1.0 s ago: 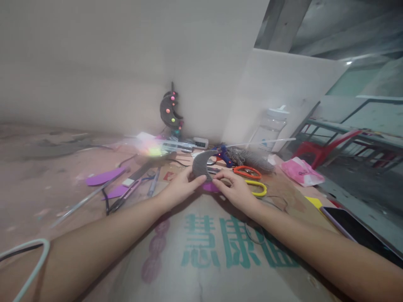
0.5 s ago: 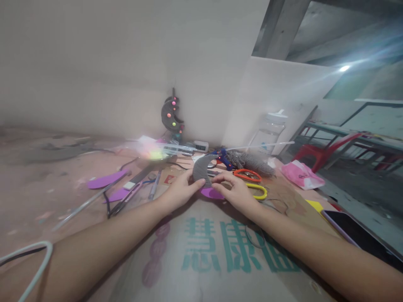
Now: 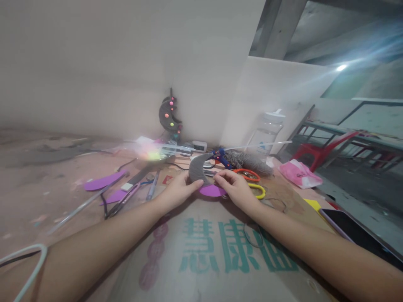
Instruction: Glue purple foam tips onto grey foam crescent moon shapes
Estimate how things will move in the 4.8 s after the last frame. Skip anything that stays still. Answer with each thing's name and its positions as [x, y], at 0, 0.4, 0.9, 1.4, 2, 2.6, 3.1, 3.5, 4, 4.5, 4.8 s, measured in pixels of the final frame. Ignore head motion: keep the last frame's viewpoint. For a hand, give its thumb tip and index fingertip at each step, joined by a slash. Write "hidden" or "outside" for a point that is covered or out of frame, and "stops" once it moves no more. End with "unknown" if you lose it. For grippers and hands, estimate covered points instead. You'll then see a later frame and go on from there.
grey and purple foam crescent: [197, 171] [193, 167] [193, 167] [188, 162] [191, 165] [193, 168] [190, 165] [195, 166] stops
red and yellow handled scissors: [242, 180] [242, 180] [233, 177] [248, 166] [233, 177] [227, 181] [239, 172] [227, 179] [228, 181] stops
left hand: [205, 182]/[207, 176] [202, 176]/[201, 166] [201, 175]/[199, 166] [197, 172]/[194, 168] [198, 175]/[198, 169] [199, 177]/[201, 170] [200, 175]/[199, 170] [202, 176]/[203, 170] [204, 178]/[206, 172] [203, 179]/[205, 168] [203, 178]/[203, 169]
right hand: [216, 176]/[215, 181] [238, 178]/[231, 168] [236, 182]/[229, 172] [245, 172]/[242, 161] [232, 183]/[227, 170] [226, 190]/[222, 177] [235, 181]/[230, 169] [225, 189]/[221, 177] [225, 191]/[221, 179] stops

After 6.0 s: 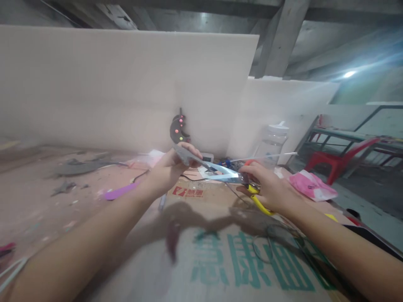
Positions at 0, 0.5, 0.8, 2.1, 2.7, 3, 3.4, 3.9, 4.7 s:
grey and purple foam crescent: [189, 156] [195, 156] [195, 156] [197, 154] [193, 151] [208, 159] [207, 181] [205, 179] [199, 176]
red and yellow handled scissors: [244, 180] [244, 179] [245, 178] [249, 180] [252, 171] [241, 184] [233, 189] [236, 189] [236, 189]
left hand: [196, 159]/[195, 156] [200, 159]/[199, 159] [202, 160]/[200, 160] [202, 163]/[202, 162] [197, 158]/[200, 157] [207, 167]/[206, 169] [211, 187]/[206, 189] [212, 187]/[209, 188] [208, 185]/[204, 192]
right hand: [238, 187]/[239, 176] [238, 185]/[239, 176] [238, 183]/[240, 176] [241, 183]/[242, 172] [242, 177]/[244, 166] [237, 192]/[233, 180] [236, 193]/[228, 187] [222, 198]/[221, 200] [236, 194]/[234, 202]

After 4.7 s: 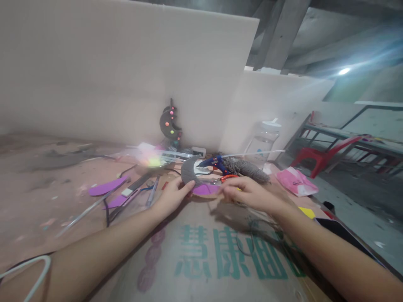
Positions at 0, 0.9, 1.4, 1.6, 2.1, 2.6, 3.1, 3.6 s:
blue hot glue gun: [214, 163] [214, 163] [214, 163] [214, 163] [213, 162] [234, 182] [227, 191] [225, 192]
left hand: [196, 182]/[193, 188] [197, 182]/[191, 189] [196, 182]/[193, 189] [196, 182]/[193, 187] [197, 183]/[195, 184] [195, 181]/[193, 181] stops
right hand: [223, 192]/[221, 199] [242, 193]/[233, 190] [234, 179]/[234, 180] [229, 168]/[229, 165] [213, 168]/[215, 166] [229, 185]/[227, 184] [225, 191]/[227, 189] [224, 192]/[224, 190]

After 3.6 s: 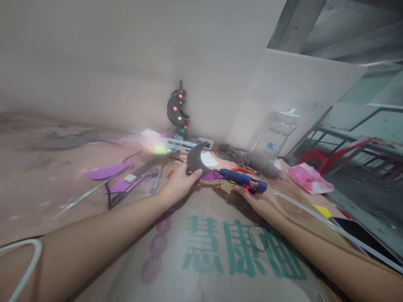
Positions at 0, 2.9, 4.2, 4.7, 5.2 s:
grey and purple foam crescent: [195, 160] [197, 162] [198, 161] [195, 158] [202, 166]
blue hot glue gun: [244, 180] [243, 178] [224, 151] [229, 153] [229, 153]
right hand: [236, 183]/[235, 182] [236, 182]/[235, 179] [227, 161]/[229, 160] [226, 179]/[225, 175] [235, 176]/[235, 181]

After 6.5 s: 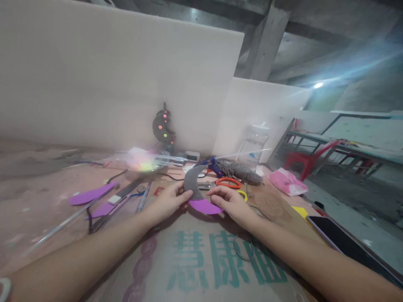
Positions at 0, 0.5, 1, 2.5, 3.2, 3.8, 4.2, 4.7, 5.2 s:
left hand: [198, 192]/[198, 190] [198, 194]/[200, 191] [198, 197]/[198, 196] [192, 184]/[184, 199] [195, 190]/[188, 203] [193, 186]/[187, 200] [192, 185]/[188, 198] [195, 190]/[191, 202] [192, 185]/[188, 197]
right hand: [209, 198]/[208, 195] [209, 198]/[211, 200] [210, 194]/[212, 198] [204, 206]/[200, 206] [204, 201]/[198, 207] [209, 196]/[205, 193] [202, 206]/[208, 214] [203, 205]/[206, 211] [207, 203]/[208, 210]

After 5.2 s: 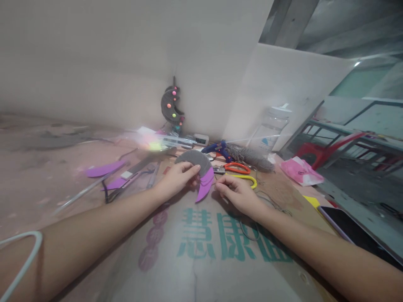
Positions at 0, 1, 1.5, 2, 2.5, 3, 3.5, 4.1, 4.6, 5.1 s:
grey and purple foam crescent: [201, 164] [206, 168] [225, 155] [222, 157] [219, 160] [214, 163] stops
left hand: [202, 166]/[198, 178] [206, 174]/[200, 187] [199, 167]/[199, 166] [202, 169]/[198, 169] [199, 165]/[199, 168] [204, 171]/[204, 172] [202, 175]/[201, 170] [195, 177]/[199, 166] [198, 171]/[195, 166] [194, 172]/[199, 164]
right hand: [216, 185]/[217, 192] [213, 182]/[211, 183] [228, 169]/[228, 177] [225, 171]/[226, 179] [223, 172]/[225, 180] stops

